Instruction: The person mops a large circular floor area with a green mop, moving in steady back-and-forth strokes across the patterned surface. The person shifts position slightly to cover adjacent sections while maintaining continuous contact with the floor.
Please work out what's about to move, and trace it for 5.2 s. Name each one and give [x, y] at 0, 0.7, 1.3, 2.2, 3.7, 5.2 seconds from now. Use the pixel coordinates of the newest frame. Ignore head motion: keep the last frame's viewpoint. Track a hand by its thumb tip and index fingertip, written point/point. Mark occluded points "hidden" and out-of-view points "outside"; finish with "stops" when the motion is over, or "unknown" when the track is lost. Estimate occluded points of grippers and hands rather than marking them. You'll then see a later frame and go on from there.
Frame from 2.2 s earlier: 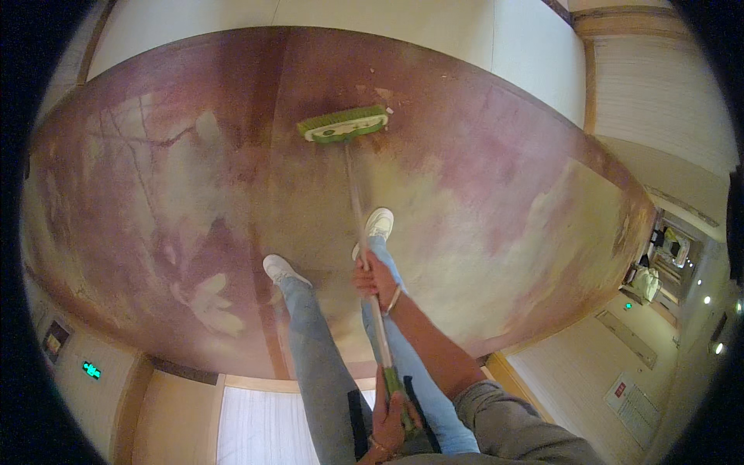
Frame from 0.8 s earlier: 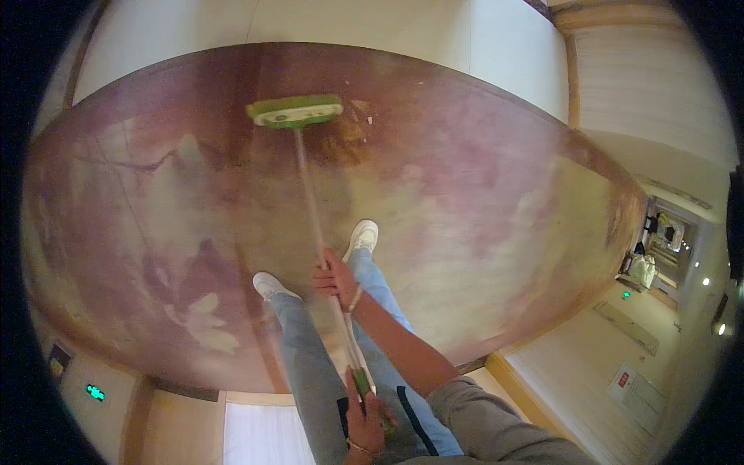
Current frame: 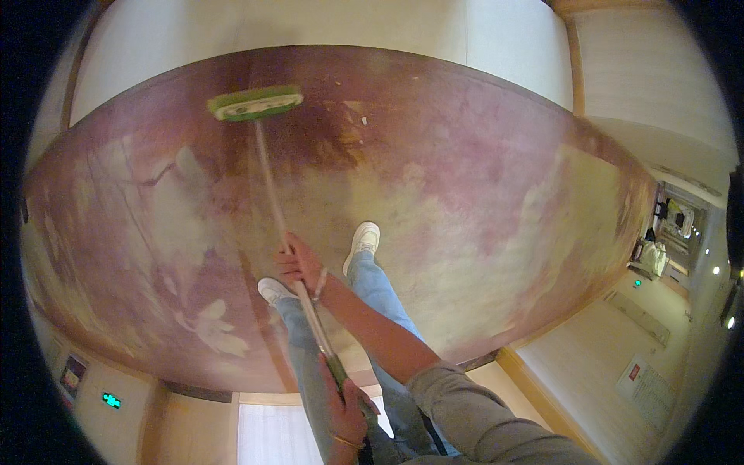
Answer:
green long-handled broom: [276, 209] [282, 215] [278, 197] [294, 193] [365, 163] [203, 190]
left hand: [347, 381]/[321, 358] [367, 400]/[361, 395] [370, 391]/[336, 368] [373, 365]/[345, 341] [416, 326]/[392, 304] [211, 392]/[214, 372]
right hand: [290, 230]/[284, 250] [301, 247]/[297, 265] [293, 233]/[290, 253] [307, 216]/[305, 233] [364, 180]/[361, 198] [225, 226]/[219, 247]

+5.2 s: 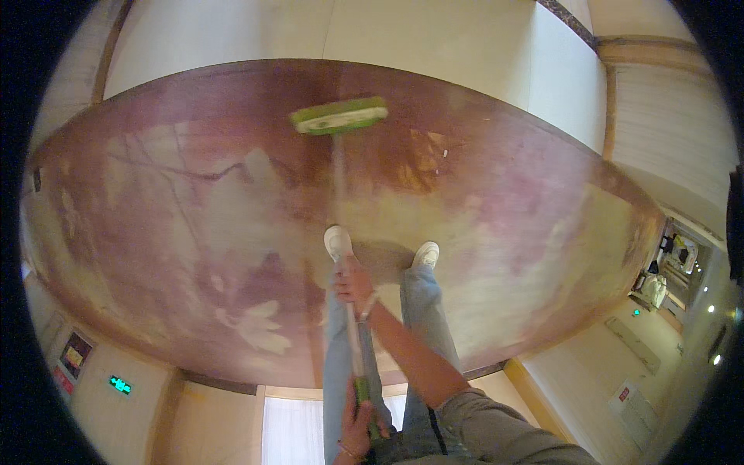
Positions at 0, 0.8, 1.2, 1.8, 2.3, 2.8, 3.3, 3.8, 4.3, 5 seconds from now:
green long-handled broom: [341, 221] [398, 220] [258, 216] [300, 213] [354, 222] [271, 219] [310, 223] [367, 229] [266, 219] [322, 217]
left hand: [366, 404]/[361, 386] [380, 390]/[374, 364] [309, 372]/[294, 352] [334, 394]/[317, 372] [346, 395]/[334, 370] [311, 380]/[292, 359] [330, 405]/[317, 383] [364, 385]/[348, 361] [316, 384]/[296, 365] [346, 394]/[328, 374]
right hand: [349, 253]/[339, 270] [403, 251]/[389, 261] [270, 239]/[267, 256] [307, 246]/[299, 261] [356, 249]/[344, 265] [278, 240]/[274, 256] [317, 259]/[307, 277] [371, 250]/[360, 265] [268, 248]/[260, 265] [318, 255]/[307, 270]

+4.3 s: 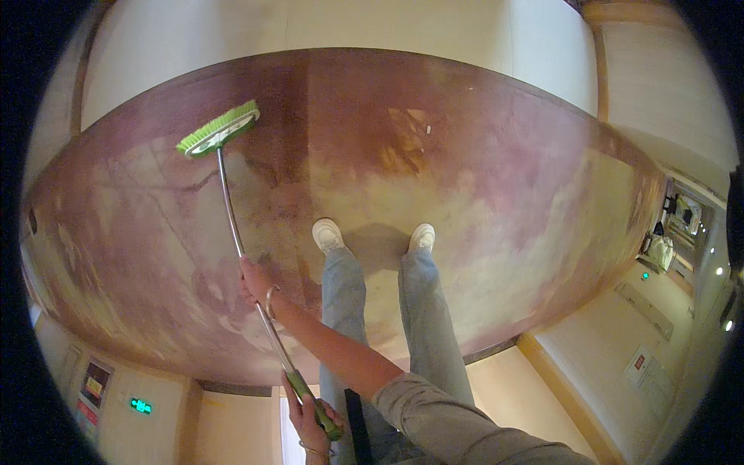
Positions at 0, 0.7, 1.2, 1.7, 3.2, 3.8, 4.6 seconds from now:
green long-handled broom: [235, 230] [292, 217] [385, 211] [309, 195] [409, 220] [407, 244] [441, 256]
left hand: [308, 397]/[288, 378] [341, 403]/[321, 383] [392, 374]/[376, 349] [364, 358]/[339, 340] [464, 353]/[441, 340] [487, 360]/[459, 352] [509, 366]/[485, 358]
right hand: [245, 258]/[241, 277] [298, 257]/[289, 275] [387, 230]/[380, 246] [304, 214]/[298, 235] [392, 237]/[386, 255] [392, 258]/[389, 280] [433, 270]/[426, 290]

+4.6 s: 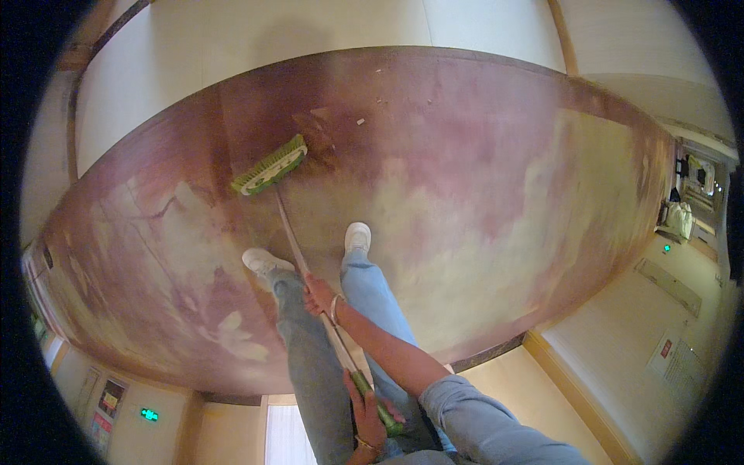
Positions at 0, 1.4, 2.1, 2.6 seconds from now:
green long-handled broom: [296, 252] [291, 248] [305, 255] [361, 229]
left hand: [372, 393]/[350, 375] [372, 386]/[351, 368] [378, 394]/[357, 375] [411, 394]/[393, 373]
right hand: [311, 269]/[309, 290] [311, 259]/[313, 281] [317, 266]/[318, 288] [370, 252]/[370, 275]

